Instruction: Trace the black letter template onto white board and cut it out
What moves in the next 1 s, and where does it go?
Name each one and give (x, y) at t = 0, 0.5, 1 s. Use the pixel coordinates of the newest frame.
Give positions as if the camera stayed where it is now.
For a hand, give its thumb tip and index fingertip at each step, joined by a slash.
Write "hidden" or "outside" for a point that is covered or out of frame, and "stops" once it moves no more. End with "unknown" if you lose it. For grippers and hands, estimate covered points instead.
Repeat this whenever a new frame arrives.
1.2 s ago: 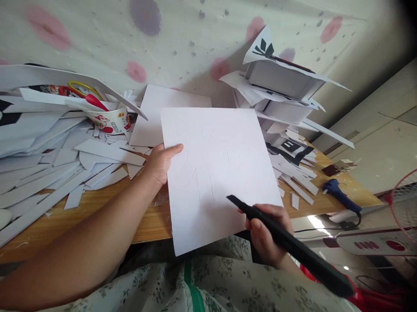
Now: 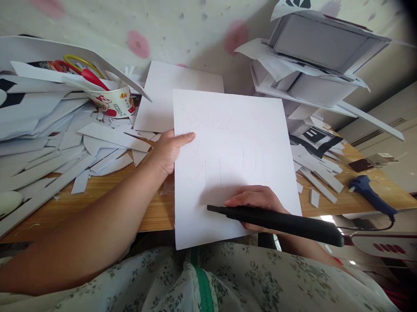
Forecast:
black utility knife: (274, 221) (276, 219) (282, 218)
right hand: (241, 227)/(229, 212) (242, 225)/(230, 209) (245, 222)/(233, 205)

